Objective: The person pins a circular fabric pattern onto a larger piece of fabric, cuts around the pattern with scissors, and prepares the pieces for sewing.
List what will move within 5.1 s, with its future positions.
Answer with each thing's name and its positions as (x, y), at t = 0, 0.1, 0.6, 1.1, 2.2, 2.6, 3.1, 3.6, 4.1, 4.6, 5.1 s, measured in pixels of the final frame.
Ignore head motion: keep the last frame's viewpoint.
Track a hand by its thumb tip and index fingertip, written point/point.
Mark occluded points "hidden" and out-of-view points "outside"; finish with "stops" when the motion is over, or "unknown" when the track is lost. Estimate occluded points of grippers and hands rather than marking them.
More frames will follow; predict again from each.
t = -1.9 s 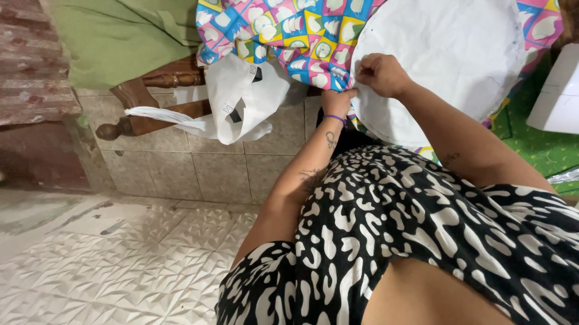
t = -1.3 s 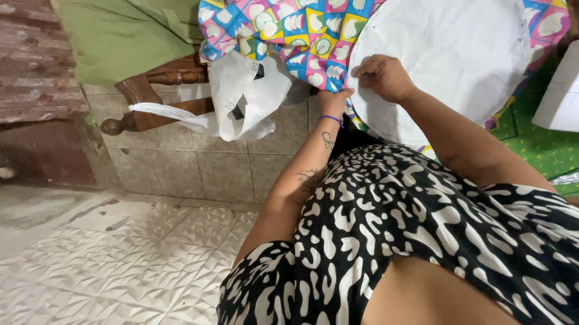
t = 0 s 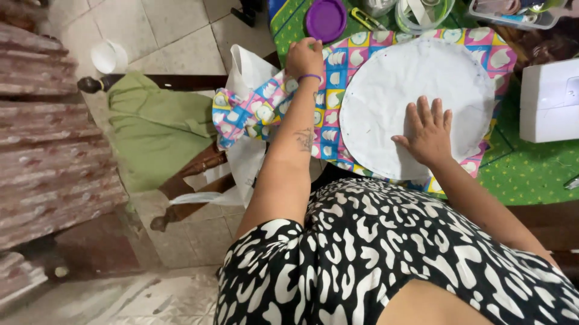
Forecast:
colorful checkered fabric: (329, 104) (328, 98) (325, 89) (331, 107) (339, 104) (321, 119) stops
left hand: (319, 42)/(314, 42) (319, 34)/(314, 36) (316, 24)/(311, 25) (362, 40)/(362, 43) (462, 177)/(468, 154) (399, 179)/(390, 177) (379, 164)/(370, 167) (396, 161)/(386, 160) (403, 164)/(391, 164) (393, 160)/(386, 160) (394, 160)/(387, 159)
right hand: (392, 134)/(411, 103) (393, 130)/(410, 105) (401, 144)/(414, 131) (438, 144)/(440, 140) (472, 152)/(471, 154) (462, 144)/(461, 139) (413, 161)/(410, 156) (410, 165)/(410, 160) (405, 164)/(404, 163) (403, 165)/(402, 161) (400, 165)/(402, 161)

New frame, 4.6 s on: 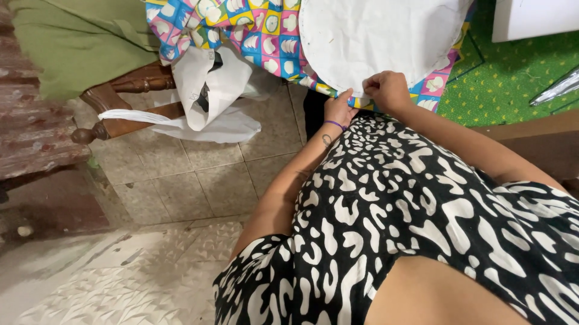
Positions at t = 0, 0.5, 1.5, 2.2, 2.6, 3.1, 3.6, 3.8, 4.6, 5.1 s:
white circular fabric pattern: (380, 29) (381, 26) (376, 23) (372, 8) stops
colorful checkered fabric: (274, 34) (276, 33) (270, 27) outside stops
left hand: (354, 83)/(349, 88) (356, 85)/(350, 88) (306, 95)/(293, 99) outside outside outside outside outside outside outside
right hand: (365, 90)/(365, 86) (361, 89)/(364, 84) (376, 86)/(377, 80) (369, 51)/(369, 49) (373, 54)/(374, 53) (378, 62)/(379, 61) (387, 73)/(388, 71) (387, 74)/(390, 71) (388, 76)/(390, 73) (388, 79)/(389, 78)

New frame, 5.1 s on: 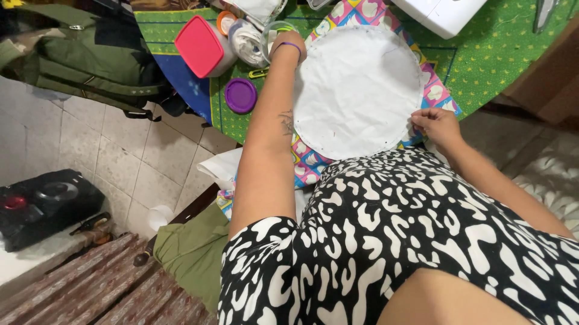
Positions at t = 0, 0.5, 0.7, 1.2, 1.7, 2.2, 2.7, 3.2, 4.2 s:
colorful checkered fabric: (302, 157) (302, 157) (302, 157) (302, 157) (302, 157) (302, 157) (292, 108) (291, 103) (283, 107)
clear round plastic container: (280, 38) (280, 36) (280, 36) (283, 43) (276, 49) stops
left hand: (292, 60)/(295, 56) (289, 60)/(289, 58) (291, 57)/(289, 57) (288, 44)/(273, 53) (369, 91)/(380, 94) (398, 103)/(399, 106) (416, 72)/(430, 73) (417, 80)/(419, 84) (411, 87)/(414, 88)
right hand: (413, 118)/(413, 116) (415, 118)/(415, 117) (417, 117)/(416, 117) (415, 115)/(415, 115) (387, 97)/(381, 86) (409, 95)/(406, 93) (408, 102)/(407, 104) (406, 111)/(407, 109) (412, 108)/(413, 104)

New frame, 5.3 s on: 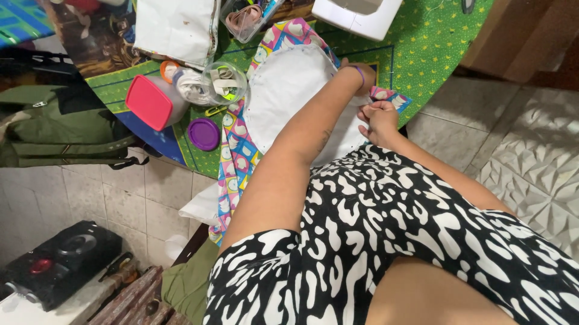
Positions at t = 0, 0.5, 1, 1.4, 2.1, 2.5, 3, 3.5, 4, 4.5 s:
white circular fabric pattern: (306, 104) (306, 104) (303, 108) (291, 110) (292, 114) (297, 124) stops
colorful checkered fabric: (239, 147) (239, 148) (237, 156) (236, 164) (247, 176) (255, 186) stops
metal scissors: (468, 5) (468, 5) (468, 5) outside (446, 15) (392, 99) (384, 101) (382, 109) (394, 102) (328, 116)
black plastic scissors sleeve: (468, 5) (468, 5) (468, 5) outside (446, 9) (389, 97) (378, 98) (381, 104) (394, 95) outside
left hand: (366, 89)/(367, 87) (365, 88)/(367, 85) (357, 60)/(362, 63) (359, 117)/(347, 85) (379, 110)/(365, 93) (364, 100)/(362, 92) (341, 110)/(346, 101) (355, 113)/(358, 122) (365, 109)/(371, 112) (317, 128)/(319, 124)
right hand: (365, 108)/(373, 102) (366, 107)/(375, 103) (385, 101)/(392, 93) outside (453, 32)/(448, 28) (418, 81)/(410, 75) (411, 77)/(409, 76) (414, 79)/(405, 74) (418, 75)/(409, 71) outside

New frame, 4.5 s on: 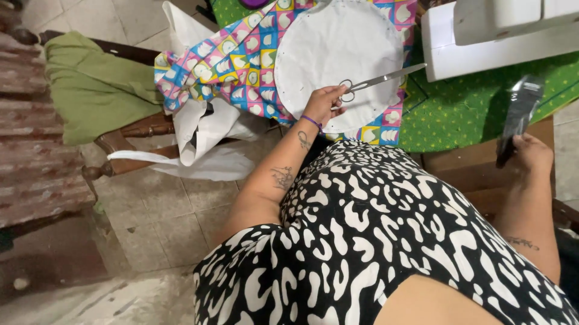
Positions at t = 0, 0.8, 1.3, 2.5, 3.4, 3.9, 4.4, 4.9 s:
white circular fabric pattern: (339, 65) (344, 63) (349, 69) (354, 91) stops
colorful checkered fabric: (253, 65) (241, 61) (253, 49) (263, 75) (261, 95) stops
metal scissors: (373, 82) (371, 59) (345, 37) (280, 147) (272, 170) (251, 160) (249, 155) (243, 155)
black plastic scissors sleeve: (518, 116) (494, 112) hidden hidden hidden hidden hidden hidden
left hand: (347, 86)/(348, 88) (289, 75)/(284, 60) (250, 18)/(254, 18) (284, 114)/(284, 111) (274, 130)/(268, 130) (280, 134)/(273, 134) stops
right hand: (515, 134)/(514, 131) (378, 78)/(372, 78) (354, 68)/(385, 51) (315, 187)/(313, 153) (281, 189)/(285, 185) (264, 166)/(270, 169) stops

